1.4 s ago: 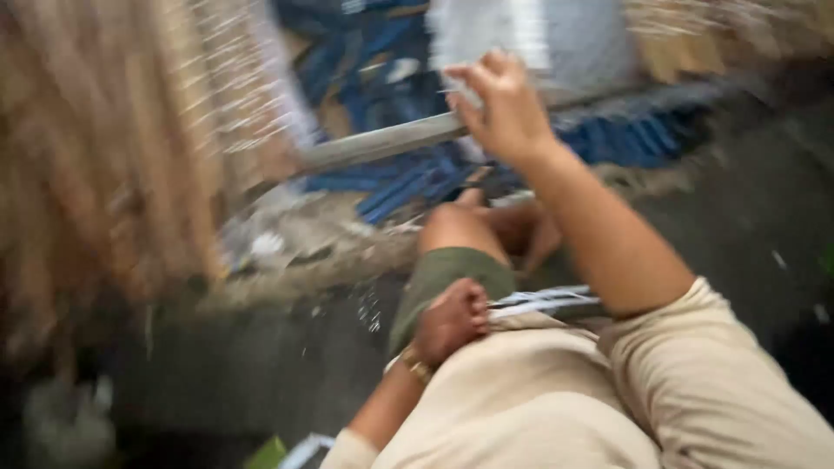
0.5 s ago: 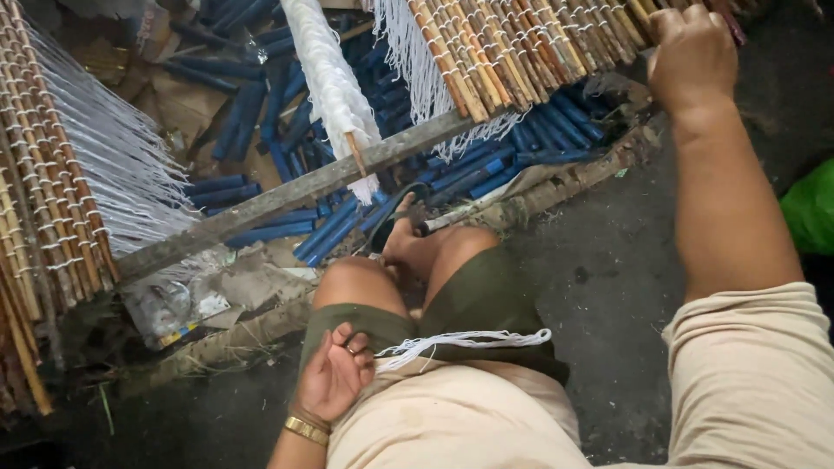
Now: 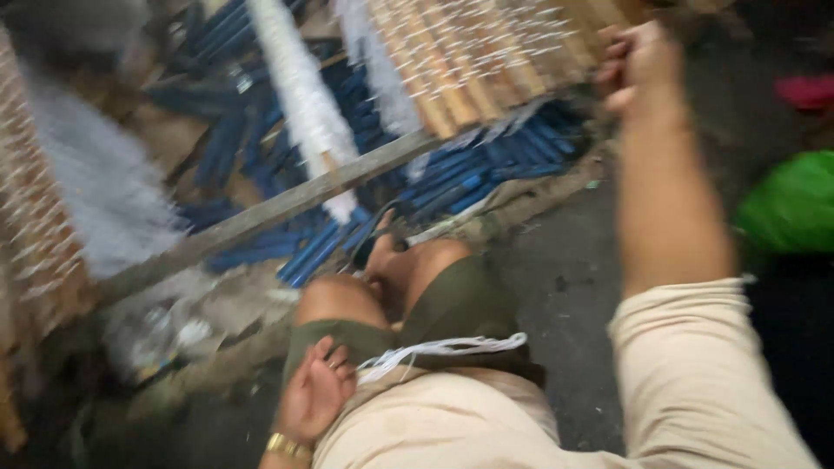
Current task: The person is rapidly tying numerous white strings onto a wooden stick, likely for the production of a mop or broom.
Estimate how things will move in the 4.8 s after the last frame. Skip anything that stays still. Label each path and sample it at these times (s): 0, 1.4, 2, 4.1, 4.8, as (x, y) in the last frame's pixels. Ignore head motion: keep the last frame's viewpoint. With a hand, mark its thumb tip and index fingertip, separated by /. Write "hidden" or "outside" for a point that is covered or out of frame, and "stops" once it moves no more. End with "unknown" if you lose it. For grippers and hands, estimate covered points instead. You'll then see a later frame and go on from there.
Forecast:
long pale wooden stick: hidden (679, 362) (626, 456) (553, 209) (434, 279)
small bundle of white strings: (440, 349) (427, 341) (501, 277) (347, 282) (340, 332)
left hand: (314, 349)/(326, 346) (543, 326)/(545, 327) (495, 301)/(491, 298) (297, 312)/(304, 298) (346, 307)/(343, 307)
right hand: (621, 37)/(608, 33) (636, 325)/(641, 313) (534, 354)/(535, 350) (750, 359)/(744, 368) (462, 344)/(434, 328)

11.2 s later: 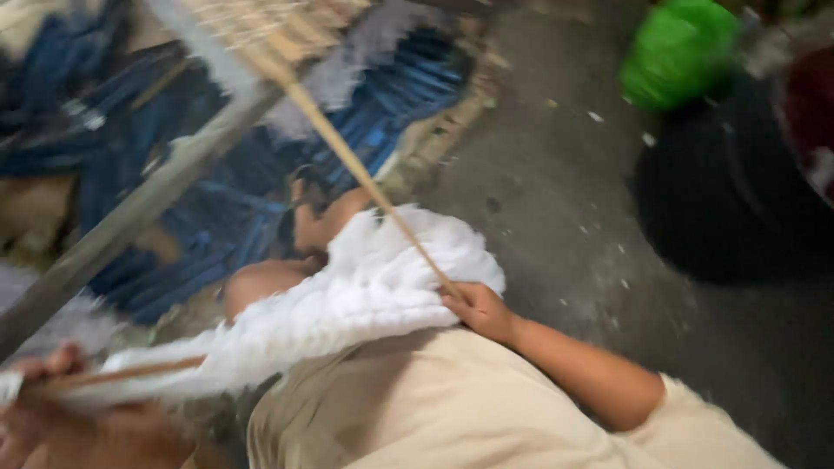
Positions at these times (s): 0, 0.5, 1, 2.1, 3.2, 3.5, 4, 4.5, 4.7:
long pale wooden stick: (354, 167) (521, 75) hidden (331, 231) (342, 253) (168, 338) (277, 289) (191, 317) (186, 309)
small bundle of white strings: (72, 384) (102, 419) (275, 375) (126, 328) (80, 419) (222, 376) (311, 320) (288, 314) (297, 311)
stick thickly loaded with white strings: (352, 300) (310, 283) hidden (60, 173) (60, 173) (60, 173) hidden hidden hidden
left hand: (26, 375)/(53, 377) outside (343, 325)/(345, 315) (32, 331)/(44, 295) (25, 396)/(25, 384) (246, 345)/(220, 354) (98, 412)/(176, 330) (270, 319)/(273, 292) (266, 324)/(272, 311)
right hand: (444, 299)/(450, 309) (525, 230)/(514, 230) unknown

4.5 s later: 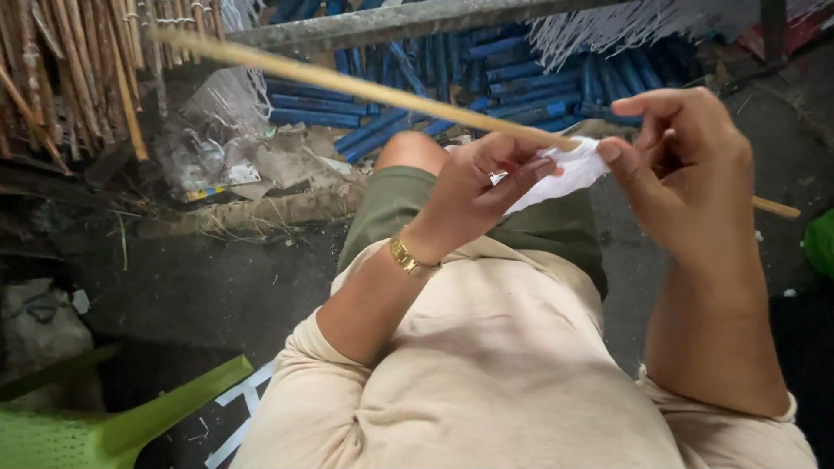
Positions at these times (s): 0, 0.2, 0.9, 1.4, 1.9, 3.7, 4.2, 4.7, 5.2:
long pale wooden stick: (476, 121) (470, 112) (510, 104) (480, 100) (506, 96) (530, 38) (528, 43) (525, 50) (521, 57)
small bundle of white strings: (558, 176) (570, 179) (554, 187) (563, 173) (557, 177) (626, 153) (613, 154) (598, 154) (579, 155)
left hand: (548, 168)/(560, 149) (549, 169)/(558, 162) (512, 144)/(530, 140) (539, 154)/(554, 147) (500, 134)/(528, 124) (318, 29)/outside (362, 113)/(385, 131) (485, 24)/outside (492, 73)/(499, 39)
right hand: (610, 141)/(619, 114) (653, 152)/(614, 121) (594, 151)/(605, 154) (584, 143)/(601, 134) (600, 130)/(601, 133) (670, 96)/(668, 93) unknown

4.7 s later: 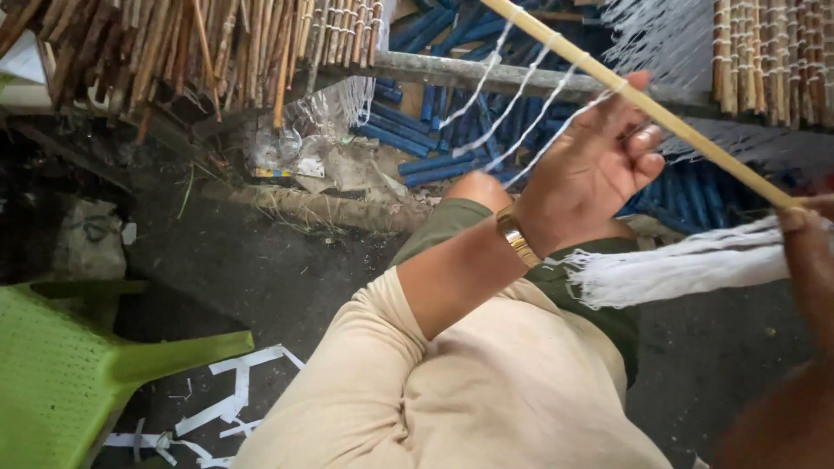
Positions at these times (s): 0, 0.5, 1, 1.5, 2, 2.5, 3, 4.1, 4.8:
long pale wooden stick: (635, 134) (636, 139) (636, 129) (612, 115) (662, 162) (670, 166) (575, 109) (566, 112) (599, 115)
small bundle of white strings: (677, 241) (665, 235) (671, 233) (685, 241) (645, 269) (642, 258) (640, 240) (647, 266) (664, 272)
left hand: (619, 104)/(645, 76) (609, 144)/(621, 119) (667, 183)/(678, 188) (694, 220)/(678, 197) (645, 204)/(666, 201) (658, 200)/(659, 192) (672, 212)/(670, 199) (631, 198)/(636, 164) (622, 166)/(628, 161)

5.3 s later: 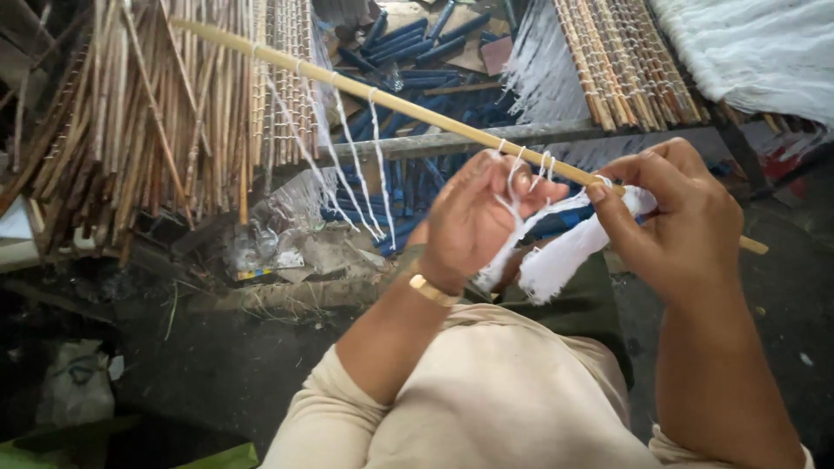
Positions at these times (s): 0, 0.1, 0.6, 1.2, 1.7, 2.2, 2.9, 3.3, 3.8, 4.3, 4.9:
long pale wooden stick: (469, 133) (463, 129) (476, 129) (525, 85) (512, 136) (495, 131) (455, 161) (466, 155) (470, 155) (475, 155) (478, 150)
small bundle of white strings: (576, 245) (565, 251) (579, 230) (641, 232) (602, 247) (598, 239) (552, 237) (563, 249) (568, 237) (565, 251) (563, 248)
left hand: (490, 170)/(497, 194) (481, 158)/(481, 189) (409, 143)/(428, 140) (490, 220)/(498, 197) (490, 160)/(516, 127) (503, 167)/(513, 132) (526, 182)/(545, 179) (567, 225)/(570, 217) (563, 223)/(567, 216) (564, 215)/(566, 219) (538, 191)/(553, 196)
right hand: (598, 186)/(602, 179) (589, 181)/(594, 177) (614, 171)/(622, 164) (690, 139)/(704, 135) (633, 173)/(646, 162) (621, 174)/(641, 162) (594, 206)/(582, 192) (600, 194)/(603, 192) (588, 197)/(602, 202) (589, 198)/(613, 211) (595, 195)/(615, 208)

